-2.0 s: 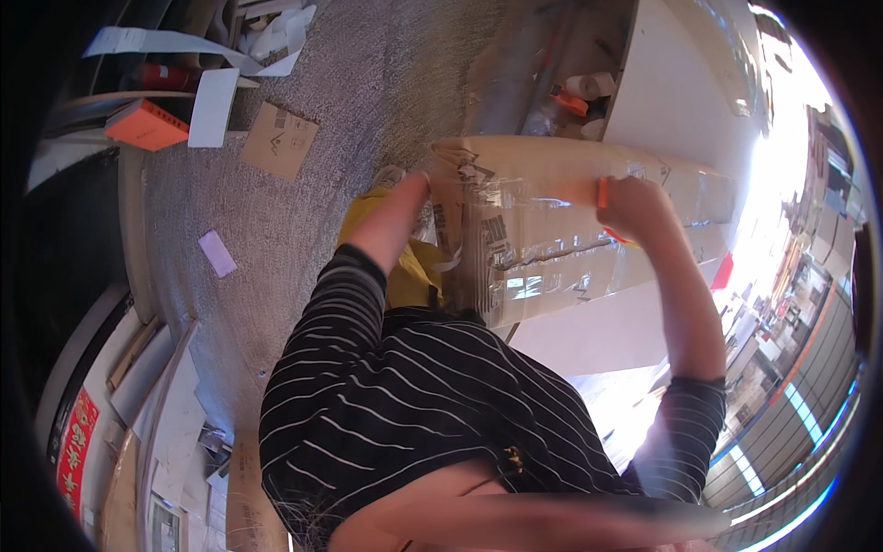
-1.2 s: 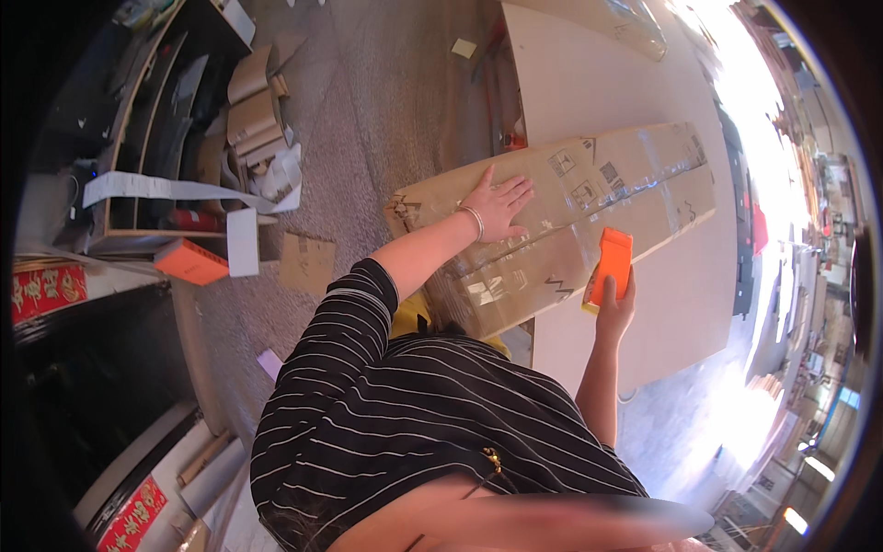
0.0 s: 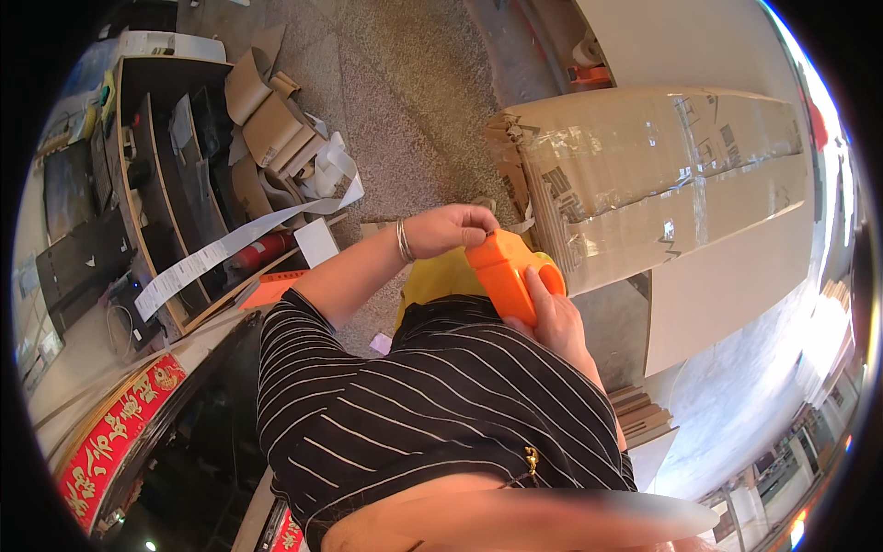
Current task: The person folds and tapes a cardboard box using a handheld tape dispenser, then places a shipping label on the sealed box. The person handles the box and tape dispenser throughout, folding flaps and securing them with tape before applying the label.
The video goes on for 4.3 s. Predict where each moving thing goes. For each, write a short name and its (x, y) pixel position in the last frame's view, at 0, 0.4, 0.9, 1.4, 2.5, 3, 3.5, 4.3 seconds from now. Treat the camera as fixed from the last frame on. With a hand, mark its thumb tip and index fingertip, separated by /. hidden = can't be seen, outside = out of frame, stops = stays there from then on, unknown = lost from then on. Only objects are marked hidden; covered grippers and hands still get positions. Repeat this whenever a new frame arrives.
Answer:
long cardboard box: (655, 179) (646, 178) (649, 186) (656, 179) (650, 179) (650, 184) (658, 184) (674, 177)
orange tape dispenser: (513, 276) (516, 230) (590, 327) (593, 293) (537, 287) (590, 299) (603, 330) (577, 218)
left hand: (484, 230)/(494, 230) (510, 79)/(515, 74) (536, 108)/(512, 77) (601, 277)/(611, 259) (513, 94)/(521, 84) (581, 286)/(597, 256) (542, 153)/(523, 118) (516, 72)/(513, 80)
right hand: (510, 320)/(531, 270) (496, 274)/(531, 236) (576, 346)/(606, 328) (608, 290)/(606, 281) (521, 327)/(552, 298) (585, 297)/(607, 283) (611, 346)/(622, 331) (579, 249)/(603, 208)

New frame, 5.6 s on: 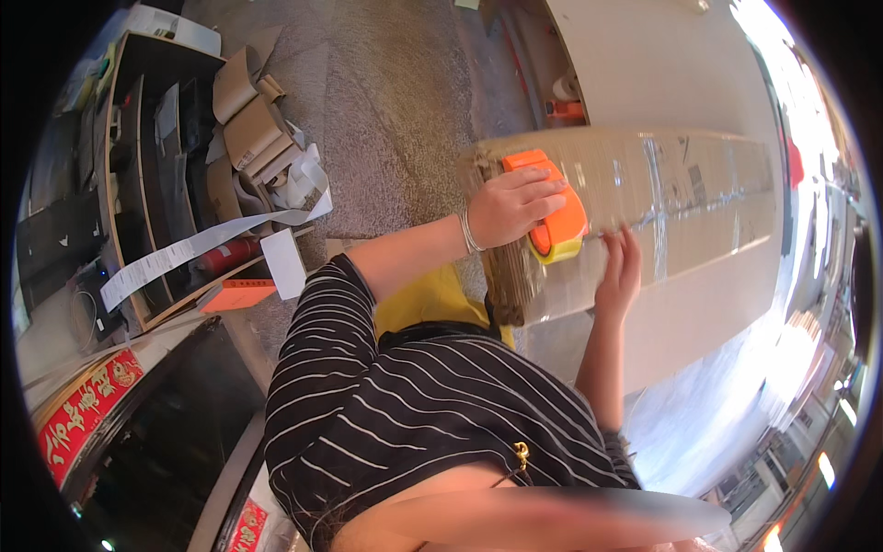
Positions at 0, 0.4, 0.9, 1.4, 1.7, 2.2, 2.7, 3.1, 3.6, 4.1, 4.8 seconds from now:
long cardboard box: (642, 214) (637, 228) (637, 220) (647, 210) (655, 205) (647, 202) (697, 230) (706, 215) (683, 191) (645, 190) (629, 181)
orange tape dispenser: (549, 207) (566, 299) (535, 316) (585, 206) (571, 227) (571, 227) (571, 227) (725, 307) (790, 263) stops
left hand: (541, 182)/(557, 165) (544, 245)/(561, 223) (529, 250)/(551, 243) (500, 146)/(509, 130) (510, 142)/(499, 139) (499, 220)/(482, 213) (626, 358)/(613, 356) (727, 206)/(729, 196) (743, 162)/(731, 150) (673, 98)/(658, 88) (627, 112)/(611, 89)
right hand: (610, 259)/(620, 243) (573, 329)/(583, 303) (535, 320)/(551, 303) (562, 227)/(595, 207) (482, 267)/(506, 244) (523, 329)/(549, 309) (684, 363)/(705, 351) (682, 307)/(693, 311) (635, 324)/(625, 336) (659, 321)/(641, 344) (698, 263)/(696, 278)

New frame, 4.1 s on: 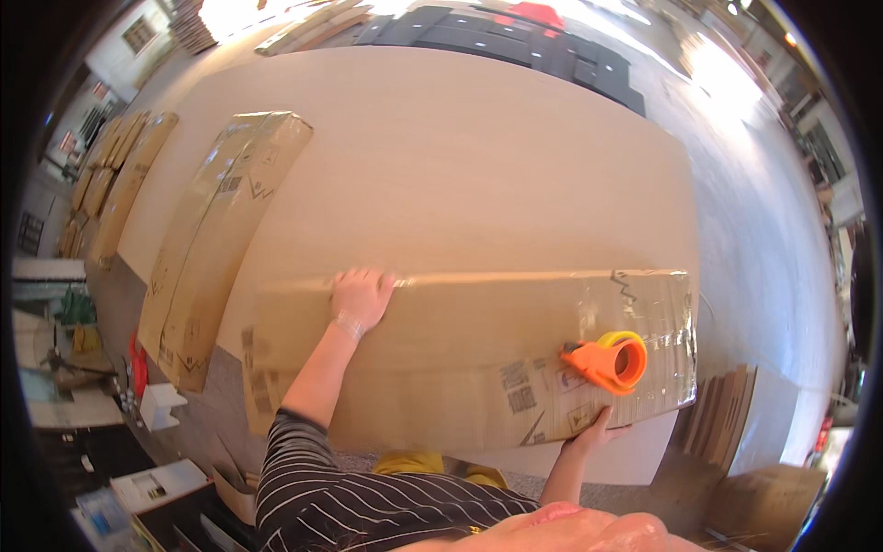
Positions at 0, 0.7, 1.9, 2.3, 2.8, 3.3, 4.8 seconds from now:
long cardboard box: (476, 359) (462, 372) (481, 434) (483, 435) (489, 411) (487, 420) (461, 462)
orange tape dispenser: (607, 363) (607, 363) (607, 363) (607, 363) (607, 363) (607, 363) (518, 400)
left hand: (388, 278)/(379, 281) (387, 352)/(365, 341) (397, 499)/(393, 491) (397, 495)/(399, 489) (401, 488)/(395, 478) (405, 481)/(400, 461) (375, 490)/(369, 478)
right hand: (611, 404)/(627, 416) (589, 305)/(609, 297) (507, 515)/(508, 509) (502, 518)/(513, 510) (491, 516)/(509, 512) (500, 504)/(504, 495) (578, 339)/(574, 316)

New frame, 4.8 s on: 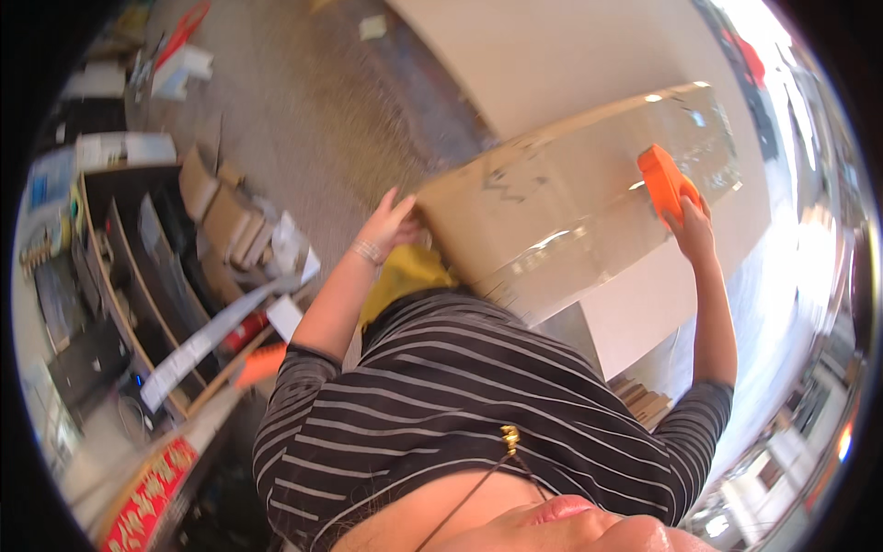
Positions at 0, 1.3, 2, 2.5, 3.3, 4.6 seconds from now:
long cardboard box: (579, 200) (581, 204) (581, 204) (581, 204) (577, 214) (566, 220)
orange tape dispenser: (669, 185) (513, 185) (389, 404) (373, 405) (596, 317) (500, 387)
left hand: (412, 199)/(398, 193) (413, 173)/(408, 163) (521, 215)/(560, 235) (445, 272)/(451, 266) (493, 279)/(496, 278) (448, 148)/(447, 137)
right hand: (667, 215)/(675, 200) (608, 219)/(618, 219) (561, 351)/(572, 323) (531, 368)/(545, 347) (622, 302)/(628, 302) (494, 403)/(506, 404)

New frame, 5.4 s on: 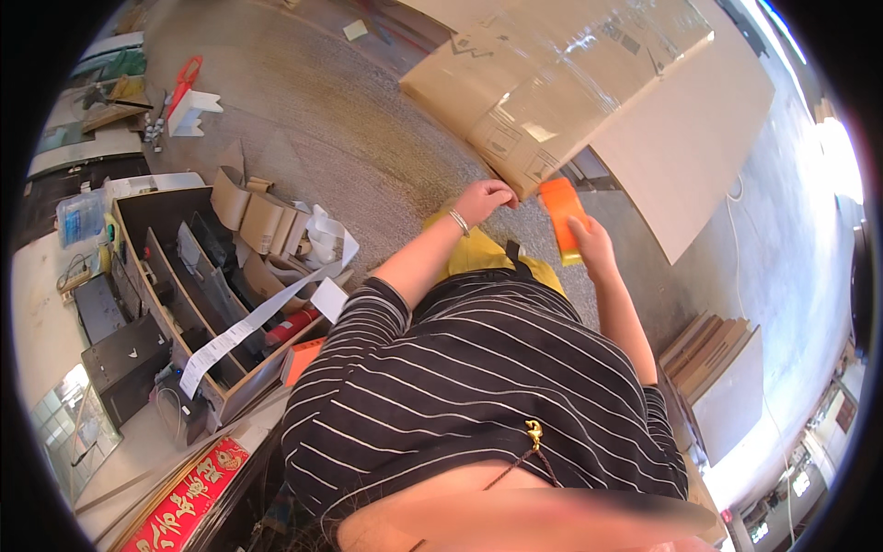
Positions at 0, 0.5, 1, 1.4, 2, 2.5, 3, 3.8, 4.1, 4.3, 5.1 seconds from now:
long cardboard box: (559, 76) (559, 76) (576, 82) (576, 84) (589, 90) (551, 59) (551, 59) (551, 59) (551, 59) (559, 69) (568, 68)
orange tape dispenser: (564, 217) (506, 218) (506, 149) (586, 249) (533, 167) (452, 74) (594, 250) (457, 67) (484, 91) (602, 214) (578, 235)
left hand: (508, 193)/(514, 201) (453, 171)/(486, 193) (430, 81)/(427, 87) (476, 160)/(486, 149) (478, 138)/(486, 138) (460, 85)/(454, 61) (541, 241)/(544, 261) (460, 63)/(446, 43) (463, 102)/(435, 77) (493, 133)/(451, 118) (487, 114)/(494, 89)
right hand: (569, 216)/(566, 218) (517, 261)/(538, 245) (518, 157)/(525, 154) (598, 268)/(599, 260) (559, 196)/(563, 185) (488, 64)/(492, 53) (598, 269)/(601, 242) (577, 86)/(581, 79) (499, 85)/(502, 78) (610, 223)/(610, 201) (572, 236)/(585, 228)

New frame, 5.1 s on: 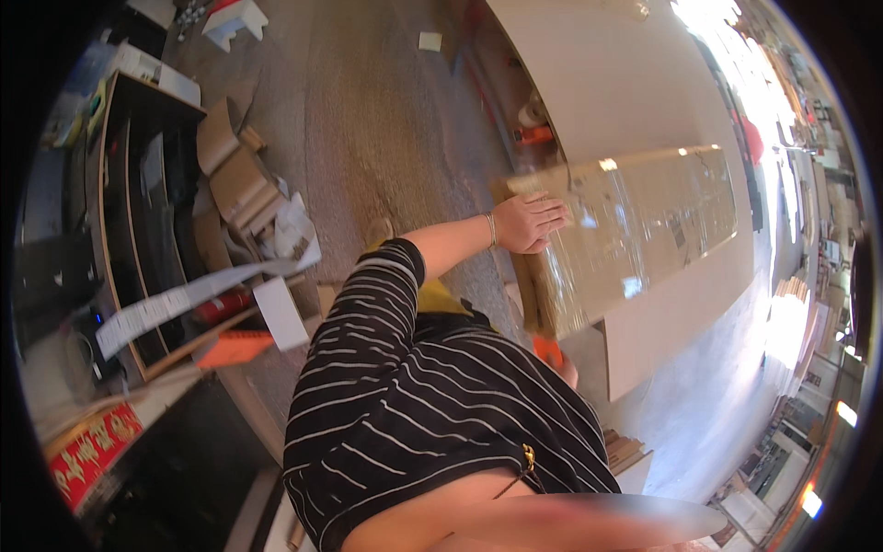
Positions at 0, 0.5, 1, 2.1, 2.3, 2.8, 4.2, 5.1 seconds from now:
long cardboard box: (628, 235) (628, 207) (628, 207) (628, 207) (628, 207) (628, 207) (628, 207) hidden
orange tape dispenser: (548, 353) (439, 160) hidden hidden hidden hidden (517, 70) hidden
long white strip of labels: (193, 293) (193, 293) (193, 293) (193, 293) (147, 317) (128, 333) (177, 301) (128, 329)
white shipping label: hidden hidden hidden (170, 310) (169, 296) (150, 319) (611, 208) hidden
left hand: (546, 237)/(565, 220) (496, 206)/(497, 197) (305, 164)/(301, 171) (171, 329)/(174, 341) (164, 301)/(166, 298) (135, 333)/(136, 321) (119, 337)/(124, 329) (145, 324)/(146, 318)
right hand: (544, 354)/(554, 349) (441, 190)/(455, 191) (496, 105)/(508, 100) (335, 204)/(338, 200) (265, 225)/(271, 220) (143, 314)/(134, 317) (625, 192)/(651, 204) (125, 323)/(114, 317)

